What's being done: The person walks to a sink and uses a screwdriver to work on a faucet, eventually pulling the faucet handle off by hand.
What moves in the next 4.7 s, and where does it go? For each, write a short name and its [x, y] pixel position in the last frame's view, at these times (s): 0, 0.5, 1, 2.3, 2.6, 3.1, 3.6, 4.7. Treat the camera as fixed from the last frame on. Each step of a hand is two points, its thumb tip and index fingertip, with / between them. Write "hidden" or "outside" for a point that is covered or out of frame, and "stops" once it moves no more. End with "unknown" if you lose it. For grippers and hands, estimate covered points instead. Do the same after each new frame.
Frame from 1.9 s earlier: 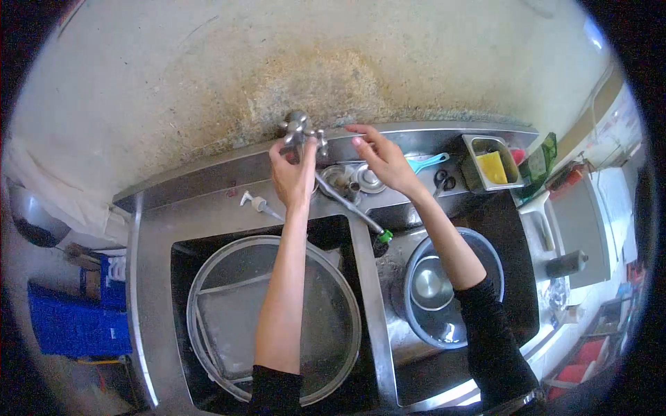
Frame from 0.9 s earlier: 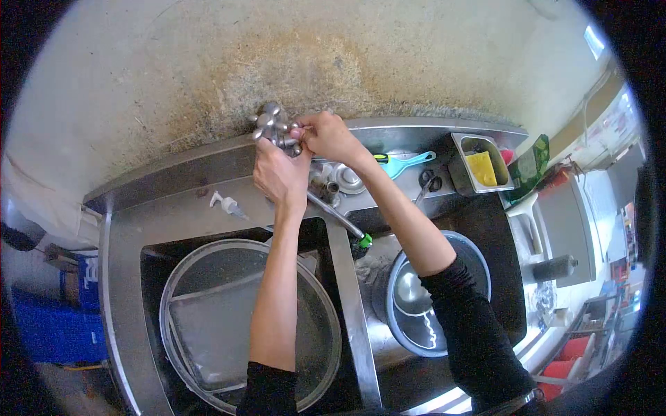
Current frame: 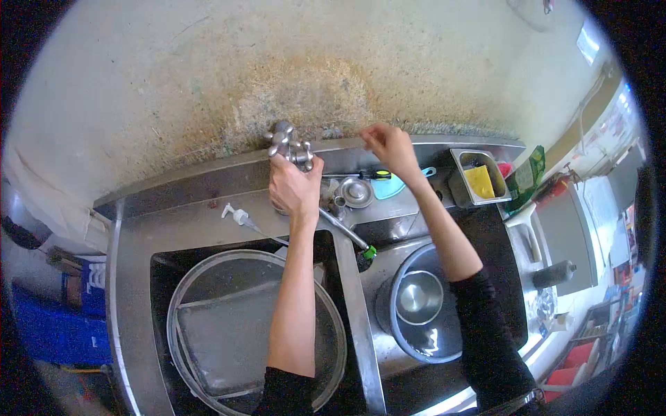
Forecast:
black and yellow screwdriver: [367, 175] [380, 171] [397, 159] [373, 159] [373, 157] [376, 157] [402, 177] [377, 162]
right hand: [363, 136]/[361, 134] [385, 178]/[383, 169] [385, 169]/[385, 155] [364, 169]/[366, 156] [364, 166]/[368, 158] [365, 166]/[370, 161] [396, 184]/[400, 174] [368, 172]/[374, 158]

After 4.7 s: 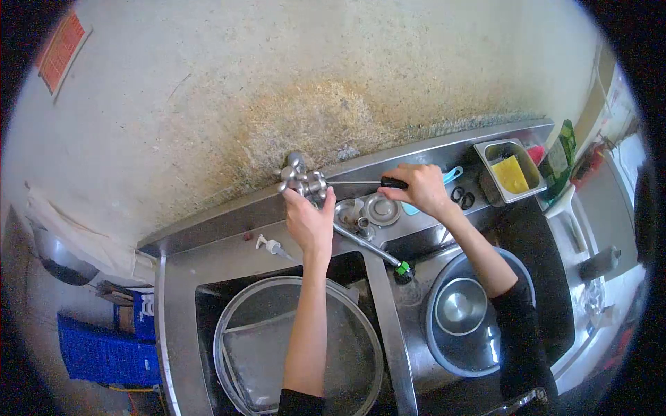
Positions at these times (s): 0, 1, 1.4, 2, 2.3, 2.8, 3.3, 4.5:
black and yellow screwdriver: [383, 182] [360, 161] [359, 160] [359, 161] [359, 160] [360, 160] [373, 164] [374, 170]
right hand: [383, 191]/[388, 174] [366, 163]/[363, 149] [365, 163]/[363, 148] [363, 164]/[362, 151] [363, 163]/[362, 149] [367, 161]/[364, 147] [371, 170]/[367, 162] [350, 179]/[360, 173]

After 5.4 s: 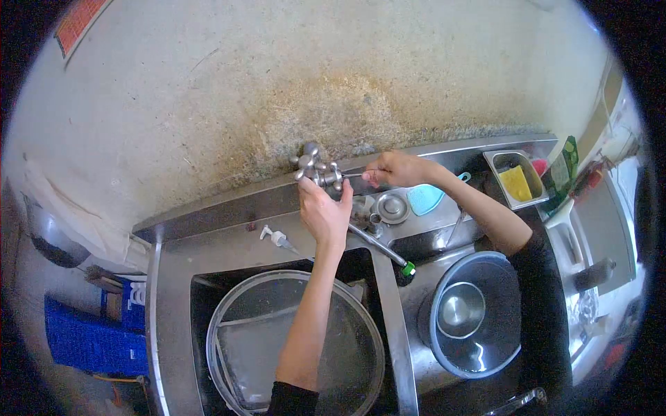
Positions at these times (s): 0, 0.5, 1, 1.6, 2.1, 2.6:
black and yellow screwdriver: [389, 173] [403, 187] [399, 177] [401, 169] [441, 184] [484, 212]
small stainless steel bowl: [461, 310] [461, 310] [461, 310] [461, 310] [461, 310] [475, 320]
left hand: [346, 179]/[312, 177] [348, 184]/[308, 173] [349, 182]/[309, 175] [348, 177]/[311, 174] [317, 398]/[285, 387] [476, 398]/[475, 380]
right hand: [364, 177]/[378, 181] [365, 178]/[380, 194] [368, 179]/[377, 180] [363, 174]/[379, 172] [425, 205]/[418, 192] [485, 336]/[483, 331]

